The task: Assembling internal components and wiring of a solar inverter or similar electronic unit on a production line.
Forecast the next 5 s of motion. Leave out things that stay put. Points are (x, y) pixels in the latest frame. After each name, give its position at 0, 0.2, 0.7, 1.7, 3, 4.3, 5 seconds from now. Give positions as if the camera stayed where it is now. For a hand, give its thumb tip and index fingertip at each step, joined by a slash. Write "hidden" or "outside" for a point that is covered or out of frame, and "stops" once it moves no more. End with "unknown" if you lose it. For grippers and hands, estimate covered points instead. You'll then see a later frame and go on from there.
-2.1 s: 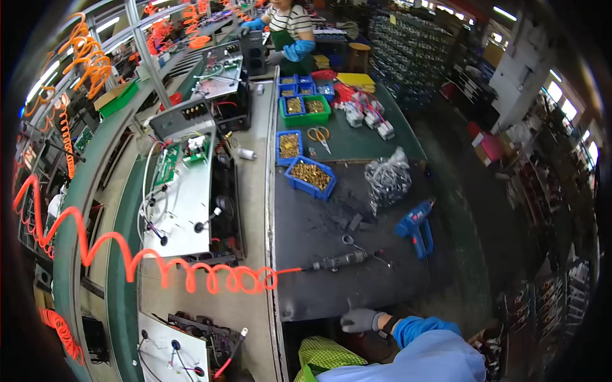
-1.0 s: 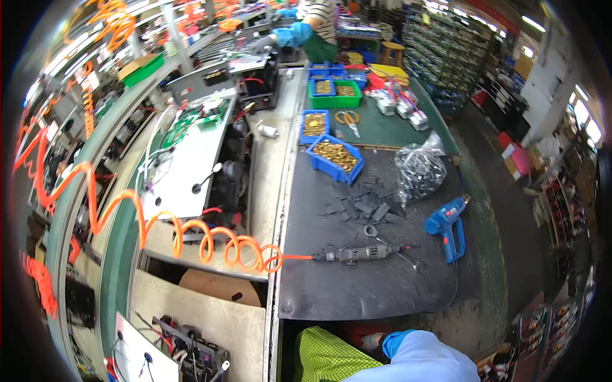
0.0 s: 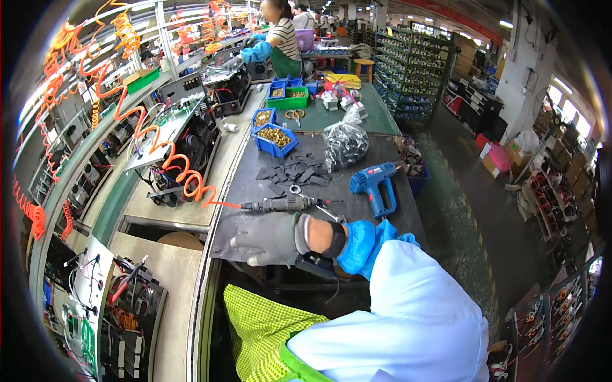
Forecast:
black heat-shrink sleeve: hidden hidden hidden hidden (130, 359) (123, 351) (121, 349)
left hand: (214, 334)/(195, 303) (247, 308)/(232, 280) (247, 295)/(230, 269) (205, 314)/(195, 292) (131, 362)/(131, 358) (124, 354)/(124, 342) (123, 352)/(122, 341)
right hand: (253, 264)/(233, 244) (258, 241)/(244, 224) (303, 164)/(303, 157) (227, 230)/(225, 227) (150, 320)/(139, 317) (136, 339)/(136, 334) (135, 339)/(135, 335)

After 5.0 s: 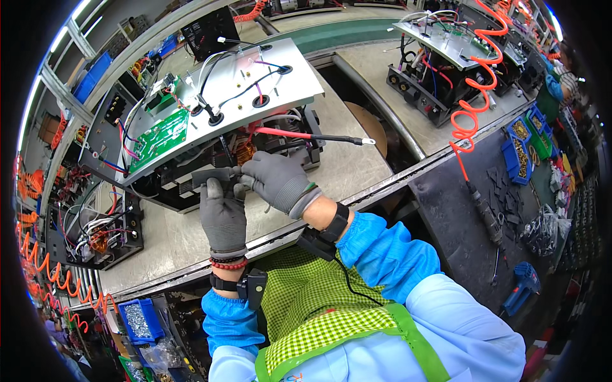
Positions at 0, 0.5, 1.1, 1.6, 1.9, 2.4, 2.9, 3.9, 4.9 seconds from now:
black heat-shrink sleeve: (211, 177) (211, 177) (215, 178) (211, 179) (211, 179) (230, 179) (264, 166) hidden hidden
left hand: (211, 182)/(224, 169) (209, 182)/(223, 171) (219, 182)/(225, 170) (213, 181)/(226, 170) (215, 182)/(225, 168) (233, 180)/(234, 172) (261, 174)/(261, 166) (121, 357)/(118, 351) (148, 303)/(139, 291)
right hand: (244, 179)/(246, 173) (245, 180)/(246, 174) (247, 180)/(250, 175) (247, 180)/(251, 174) (248, 180)/(251, 175) (254, 182)/(254, 170) (288, 191)/(288, 157) (232, 323)/(214, 319) (235, 324)/(227, 316)

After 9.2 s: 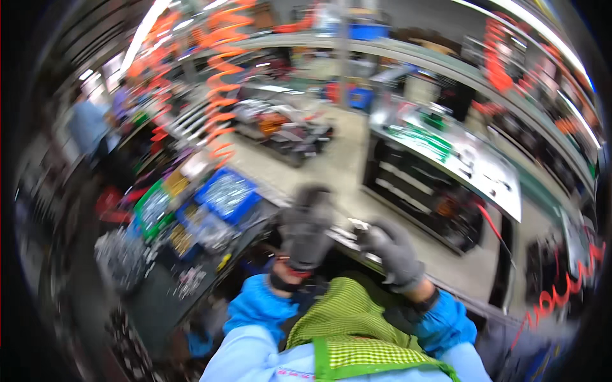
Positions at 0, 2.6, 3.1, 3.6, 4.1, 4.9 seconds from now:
thin black wire with white connector: (337, 210) (336, 247) (401, 236) (423, 196) (415, 186) (429, 279)
left hand: (325, 206)/(327, 194) (400, 261)/(399, 254) (427, 250)/(429, 251) (454, 212)/(450, 218) (451, 208)/(446, 214) (500, 223)/(495, 237)
right hand: (366, 234)/(356, 229) (406, 265)/(410, 246) (437, 259)/(442, 249) (453, 224)/(462, 213) (452, 222)/(457, 214) (447, 258)/(451, 245)

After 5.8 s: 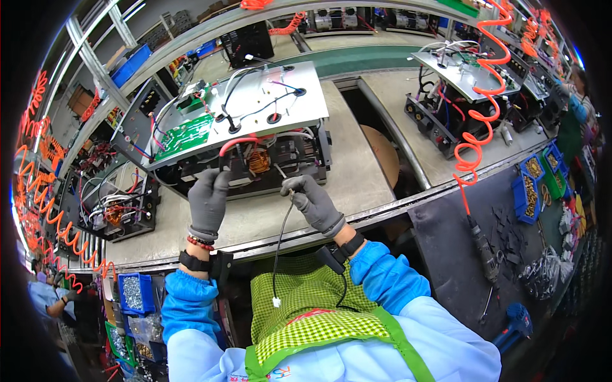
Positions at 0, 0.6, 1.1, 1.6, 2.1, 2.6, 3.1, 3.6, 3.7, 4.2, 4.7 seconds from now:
grey pneumatic screwdriver: (484, 251) (484, 251) (484, 251) (484, 251) (484, 251) (484, 251) (484, 251) (484, 251) (484, 251) (484, 249) (452, 253)
thin black wire with white connector: (280, 239) (234, 211) (221, 200) (248, 209) (249, 210) (226, 207) (226, 206) (225, 203) (225, 196) (227, 204) (222, 195)
red cable with black sleeve and ring lug: (222, 156) (229, 164) (237, 164) (242, 161) (253, 162) (254, 160) (255, 159) (243, 164) (237, 164) (238, 163) (236, 156)
left hand: (225, 174)/(223, 177) (254, 171)/(266, 177) (259, 174)/(269, 177) (264, 174)/(270, 175) (238, 183)/(257, 183) (251, 196)/(259, 183) (269, 188)/(275, 184) (269, 189)/(274, 188) (269, 185)/(274, 186) (273, 181)/(278, 183) (267, 180)/(274, 180)
right hand: (291, 196)/(287, 189) (282, 192)/(283, 190) (280, 191)/(283, 191) (281, 179)/(277, 183) (279, 189)/(277, 187) (279, 189)/(278, 183) (278, 190)/(280, 179) (279, 190)/(278, 177) (279, 190)/(279, 181) (481, 259)/(494, 238) (451, 245)/(455, 220)

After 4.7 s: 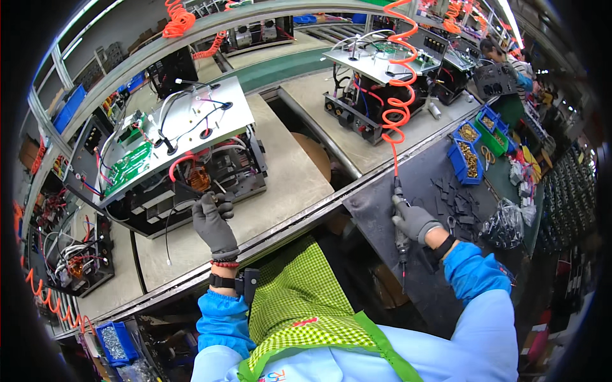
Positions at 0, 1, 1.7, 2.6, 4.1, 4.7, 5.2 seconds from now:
grey pneumatic screwdriver: (402, 227) (338, 227) (304, 236) (300, 231) (336, 253) (405, 222) (368, 192)
thin black wire with white connector: (168, 220) hidden (173, 217) (177, 223) (150, 179) (182, 212) (173, 218)
red cable with black sleeve and ring lug: (174, 180) (173, 182) (178, 185) (185, 184) (183, 170) (209, 175) (206, 176)
left hand: (206, 197)/(213, 196) (207, 197)/(212, 196) (210, 198)/(218, 196) (219, 195)/(223, 199) (197, 163)/(209, 172) (246, 208)/(244, 189) (251, 210)/(250, 205)
right hand: (399, 220)/(396, 197) (349, 253)/(342, 248) (320, 264)/(318, 251) (311, 250)/(315, 249) (365, 282)/(354, 261) (412, 204)/(403, 203) (209, 205)/(212, 177)

